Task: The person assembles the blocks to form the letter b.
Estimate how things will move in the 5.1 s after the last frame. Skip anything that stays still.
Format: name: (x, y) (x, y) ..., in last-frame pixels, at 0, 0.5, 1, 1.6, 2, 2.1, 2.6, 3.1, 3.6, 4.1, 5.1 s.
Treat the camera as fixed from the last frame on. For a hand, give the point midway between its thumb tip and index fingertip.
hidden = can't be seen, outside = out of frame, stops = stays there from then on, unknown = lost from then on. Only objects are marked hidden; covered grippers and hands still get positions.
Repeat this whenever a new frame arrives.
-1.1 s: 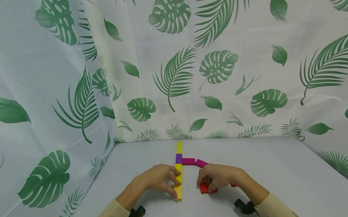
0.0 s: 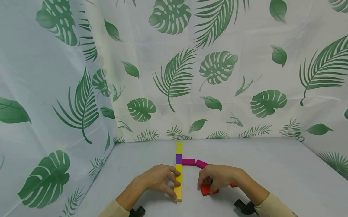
red rectangular block: (233, 185) (233, 185) (233, 185) (233, 185) (233, 185) (233, 185) (233, 185) (233, 185) (233, 185) (233, 185) (231, 178)
right hand: (209, 191) (209, 191) (210, 191) (210, 180) (213, 174) (215, 172) (221, 167) (225, 169) (230, 173) (230, 175) (231, 177)

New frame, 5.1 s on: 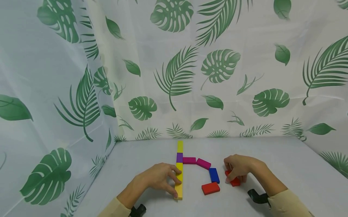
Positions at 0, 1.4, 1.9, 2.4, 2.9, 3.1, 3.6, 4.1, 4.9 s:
red rectangular block: (233, 178) (209, 163) (203, 168) (198, 173) (194, 178) (193, 181) (191, 185) stops
right hand: (232, 176) (210, 162) (204, 167) (200, 173) (197, 178) (196, 180) (194, 184) (195, 187) (204, 185)

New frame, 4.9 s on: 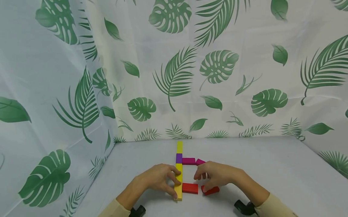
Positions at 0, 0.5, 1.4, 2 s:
right hand: (203, 186) (212, 188) (210, 188) unknown

